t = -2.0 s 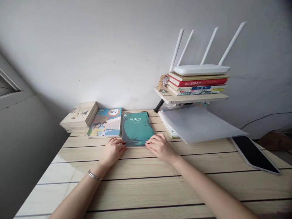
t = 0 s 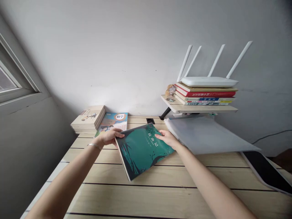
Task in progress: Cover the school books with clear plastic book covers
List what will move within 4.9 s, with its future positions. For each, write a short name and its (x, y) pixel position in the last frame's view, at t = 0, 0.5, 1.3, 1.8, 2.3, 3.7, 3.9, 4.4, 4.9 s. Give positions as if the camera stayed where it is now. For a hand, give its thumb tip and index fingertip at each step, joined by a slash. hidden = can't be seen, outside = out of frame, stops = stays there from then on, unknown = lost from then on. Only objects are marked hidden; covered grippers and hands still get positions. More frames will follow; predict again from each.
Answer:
green paperback book: (142, 150) (139, 136) (141, 133) (143, 137) (143, 137) (142, 137) (143, 136) (143, 135) (148, 149)
right hand: (155, 135)/(155, 135) (154, 130)/(155, 134) (154, 128)/(155, 128) (158, 132)/(158, 132) (158, 132)/(160, 129) (168, 149)/(164, 149) (168, 149)/(164, 149) (171, 145)/(167, 137) (154, 137)/(154, 139)

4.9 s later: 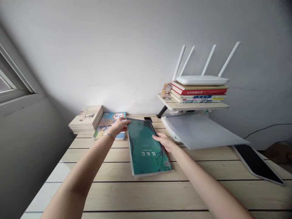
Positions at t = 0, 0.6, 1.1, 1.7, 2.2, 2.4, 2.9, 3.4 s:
green paperback book: (146, 147) (145, 140) (145, 138) (145, 140) (144, 140) (144, 140) (141, 155) (150, 153)
left hand: (131, 122)/(129, 120) (135, 157)/(136, 153) (135, 159)/(136, 159) (132, 159)/(132, 161) (125, 153)/(126, 148) (127, 145)/(125, 144) (122, 144)/(125, 139) (130, 138)/(131, 132)
right hand: (151, 135)/(151, 137) (156, 133)/(155, 133) (140, 160)/(139, 160) (168, 159)/(163, 157) (163, 150)/(163, 152) (157, 145)/(160, 149) (158, 166)/(160, 167) (168, 170)/(164, 160)

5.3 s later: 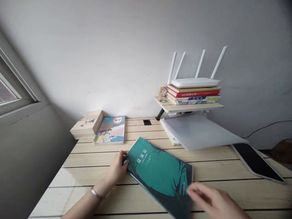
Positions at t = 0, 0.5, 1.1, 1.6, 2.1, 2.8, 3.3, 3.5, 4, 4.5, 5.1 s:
green paperback book: (160, 173) (159, 176) (147, 153) (147, 143) (138, 126) (116, 127) (112, 129) stops
left hand: (127, 162)/(126, 156) (128, 184)/(124, 176) (136, 145)/(134, 143) (134, 141)/(135, 142) (127, 127)/(128, 127) (106, 129)/(103, 125) (99, 145)/(97, 140) (98, 145)/(97, 140) (96, 143)/(96, 139) (97, 145)/(94, 139) (98, 145)/(97, 139)

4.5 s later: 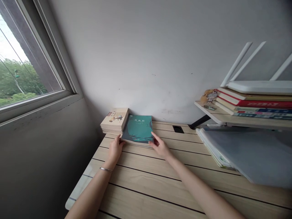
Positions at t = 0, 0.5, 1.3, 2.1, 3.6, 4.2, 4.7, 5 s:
clear plastic book cover: hidden hidden hidden hidden (275, 152) (267, 155) (204, 168) (192, 176)
left hand: (123, 143)/(121, 135) (124, 143)/(123, 136) (123, 142)/(122, 135) (158, 167)/(163, 164) (225, 157)/(228, 164) (184, 151)/(182, 155) (196, 185)/(182, 155) (177, 172)/(179, 165)
right hand: (149, 141)/(150, 133) (148, 146)/(147, 137) (148, 145)/(146, 137) (174, 171)/(168, 160) (258, 171)/(242, 165) (284, 168)/(271, 166) (241, 186)/(230, 185) (221, 176)/(221, 161)

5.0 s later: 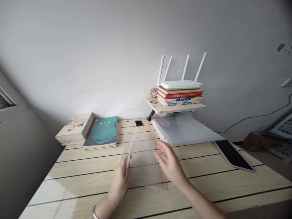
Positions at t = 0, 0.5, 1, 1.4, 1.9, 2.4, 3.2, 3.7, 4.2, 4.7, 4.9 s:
clear plastic book cover: (144, 161) (139, 155) (140, 155) (149, 159) (160, 168) (149, 179) (149, 170) stops
clear plastic book cover: hidden hidden hidden hidden hidden hidden (177, 162) (188, 128) (186, 125) (187, 121) (187, 120)
left hand: (130, 162)/(134, 155) (123, 160)/(125, 152) (125, 163)/(123, 152) (129, 167)/(127, 152) (135, 161)/(140, 155) (140, 167)/(141, 168) (143, 151)/(142, 145) (161, 144)/(162, 146) (170, 137)/(171, 136) (176, 140)/(176, 137) (175, 136)/(176, 137)
right hand: (157, 153)/(157, 142) (154, 152)/(158, 149) (150, 144)/(151, 146) (196, 139)/(193, 139) (176, 157)/(173, 157) (167, 163)/(164, 164) (180, 161)/(179, 164) (189, 132)/(193, 136) (183, 142)/(179, 129) (186, 127)/(179, 125) (188, 128)/(179, 126)

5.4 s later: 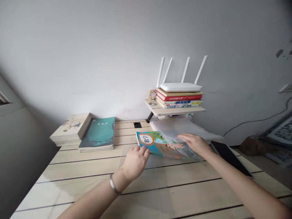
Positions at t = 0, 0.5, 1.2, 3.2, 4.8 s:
colorful math textbook: (165, 146) (147, 178) (149, 179) (163, 158) (142, 170)
clear plastic book cover: (182, 129) (185, 134) stops
left hand: (145, 157)/(150, 156) (115, 175)/(115, 175) (115, 174)/(115, 171) (122, 187)/(124, 182) (62, 133)/(62, 138)
right hand: (185, 140)/(177, 138) (189, 150)/(174, 138) (144, 163)/(150, 161) (162, 148)/(158, 149) (107, 136)/(110, 135)

